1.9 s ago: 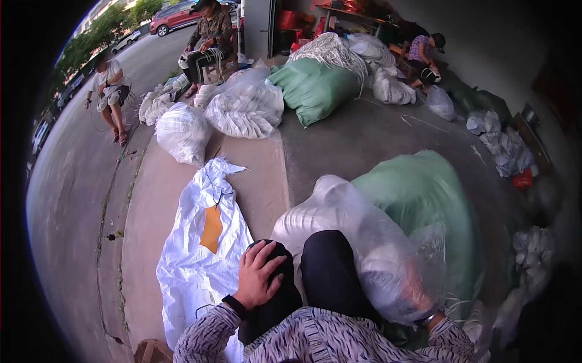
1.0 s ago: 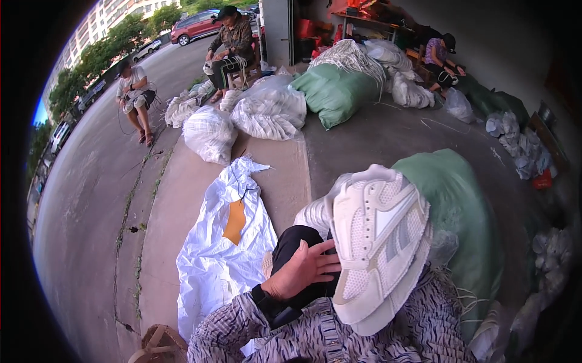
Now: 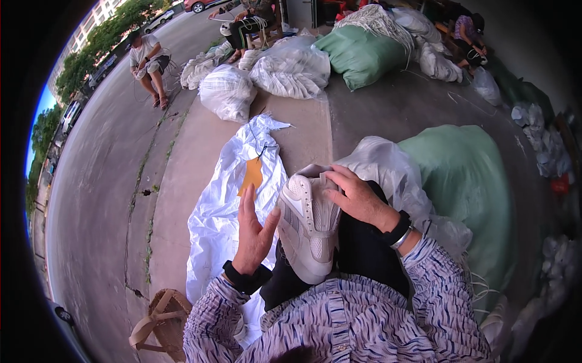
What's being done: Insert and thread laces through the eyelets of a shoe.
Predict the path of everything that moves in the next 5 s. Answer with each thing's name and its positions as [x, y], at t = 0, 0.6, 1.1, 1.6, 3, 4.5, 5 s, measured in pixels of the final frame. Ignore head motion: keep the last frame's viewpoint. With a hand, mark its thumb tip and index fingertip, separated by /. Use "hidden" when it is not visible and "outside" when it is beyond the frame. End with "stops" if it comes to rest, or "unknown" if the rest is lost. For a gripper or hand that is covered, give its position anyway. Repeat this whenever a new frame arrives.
white sneaker upper: [309, 225] [309, 227] [311, 220] [316, 220] [312, 218] [317, 213] [317, 213]
bundle of white shoelaces: hidden hidden hidden hidden [522, 280] [438, 250] [381, 301]
left hand: [287, 214]/[261, 186] [315, 226]/[291, 177] [320, 219]/[292, 172] [324, 215]/[294, 171] [318, 210]/[295, 171] [165, 145]/[181, 135] [166, 321]/[172, 306]
right hand: [328, 192]/[327, 172] [334, 225]/[326, 193] [419, 243]/[442, 229] [402, 255]/[403, 251] unknown

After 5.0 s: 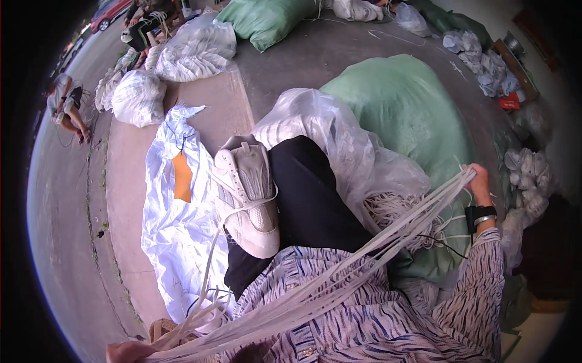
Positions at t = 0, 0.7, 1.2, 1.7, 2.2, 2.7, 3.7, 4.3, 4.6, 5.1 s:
bundle of white shoelaces: [336, 277] [300, 260] stops
single white shoelace: [232, 216] [256, 210] [285, 217] [268, 209] [326, 202] [303, 220] [315, 152] [265, 177] [252, 191] [263, 199]
left hand: outside/[147, 347] [246, 245]/[238, 236] [298, 267]/[287, 259] [280, 224]/[272, 228] [304, 237]/[296, 231] [285, 224]/[285, 218] [246, 174]/[225, 147] [254, 183]/[227, 147] [242, 182]/[213, 152] [250, 198]/[213, 154]
right hand: [469, 168]/[465, 169] [441, 180]/[440, 174] [286, 196]/[271, 206] [299, 206]/[290, 220] [360, 125]/[346, 126] [315, 226]/[309, 231] [319, 147]/[311, 138] [269, 173]/[272, 174] [261, 188]/[261, 188] [269, 195]/[273, 195]

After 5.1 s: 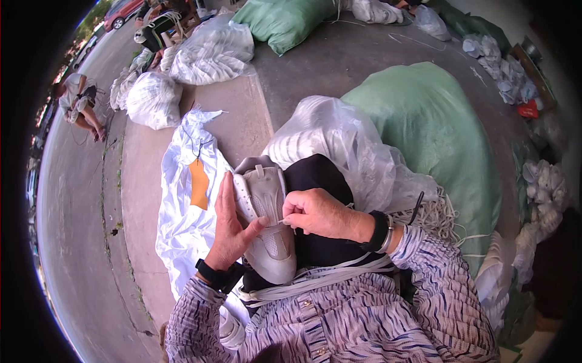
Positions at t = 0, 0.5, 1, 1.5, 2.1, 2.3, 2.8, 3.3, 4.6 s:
white sneaker upper: [266, 220] [265, 221] [265, 219] [262, 213] [259, 205] [260, 203] [258, 220] stops
single white shoelace: [280, 222] [283, 223] [286, 222] [283, 223] [274, 221] [281, 221] [285, 224] [265, 254] [273, 223]
right hand: [286, 218]/[291, 219] [288, 217]/[292, 217] [290, 216]/[294, 217] [289, 220]/[293, 220] [283, 222]/[284, 219] [284, 222]/[286, 218] [301, 234]/[303, 233] [506, 173]/[499, 170] [313, 193]/[310, 192]

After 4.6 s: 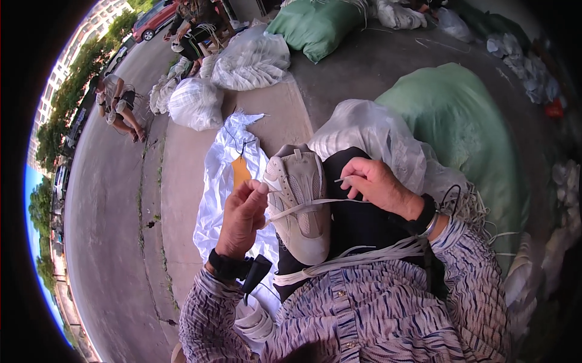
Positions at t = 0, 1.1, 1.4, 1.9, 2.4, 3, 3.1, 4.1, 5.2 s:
white sneaker upper: [298, 203] [300, 196] [297, 190] [297, 196] [299, 207] [286, 208] [286, 207] [308, 200] [303, 201]
single white shoelace: [311, 203] [325, 205] [332, 224] [313, 190] [321, 215] [299, 190] [299, 189] [338, 190] [346, 206]
left hand: [256, 188]/[260, 191] [318, 201]/[309, 202] [315, 209]/[310, 206] [315, 187]/[312, 195] [304, 184]/[303, 183] [306, 212]/[301, 201] [306, 212]/[301, 201] [295, 172]/[303, 176] [291, 208]/[292, 212]
right hand: [349, 178]/[346, 178] [325, 205]/[328, 202] [322, 207]/[319, 212] [320, 205]/[321, 196] [322, 210]/[317, 206] [300, 204]/[312, 201] [302, 203]/[313, 201] [391, 124]/[387, 136] [426, 169]/[418, 173]

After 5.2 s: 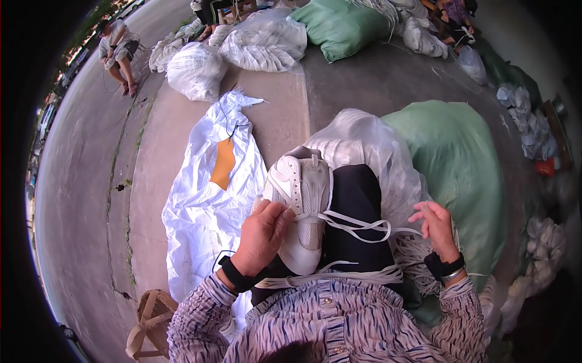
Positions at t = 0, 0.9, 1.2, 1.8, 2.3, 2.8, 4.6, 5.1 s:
white sneaker upper: [300, 209] [294, 210] [295, 208] [297, 205] [295, 208] [298, 215] [305, 223] [303, 216]
single white shoelace: [341, 223] [304, 216] [301, 216] [304, 215] [308, 217] [309, 224] [329, 169] [349, 161]
left hand: [287, 215]/[286, 218] [297, 223]/[291, 228] [297, 221]/[293, 226] [299, 222]/[294, 221] [302, 224]/[294, 217] [301, 221]/[301, 206] [315, 136]/[316, 136] [319, 232]/[305, 177]
right hand: [423, 203]/[414, 205] [309, 205]/[309, 221] [309, 216]/[300, 220] [306, 212]/[305, 221] [313, 218]/[305, 220] [308, 215]/[307, 213] [326, 121]/[304, 126] [412, 44]/[402, 44]

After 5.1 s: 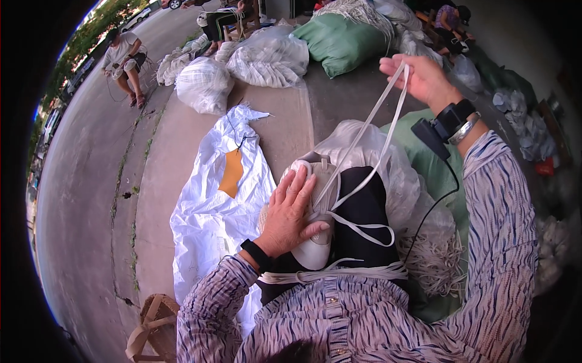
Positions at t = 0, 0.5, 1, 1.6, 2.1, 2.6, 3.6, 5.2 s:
white sneaker upper: [311, 211] [318, 221] [303, 226] [303, 226] [317, 205] [317, 195] [318, 195] [311, 205]
single white shoelace: [350, 163] [367, 160] [388, 157] [342, 187] [333, 204] [335, 209] [329, 181] [344, 186]
left hand: [325, 227]/[312, 177] [339, 170]/[343, 152] [339, 183]/[342, 190] [299, 223]/[310, 215] [297, 220]/[302, 201] [315, 221]/[325, 211] [320, 224]/[327, 220] [290, 181]/[300, 187]

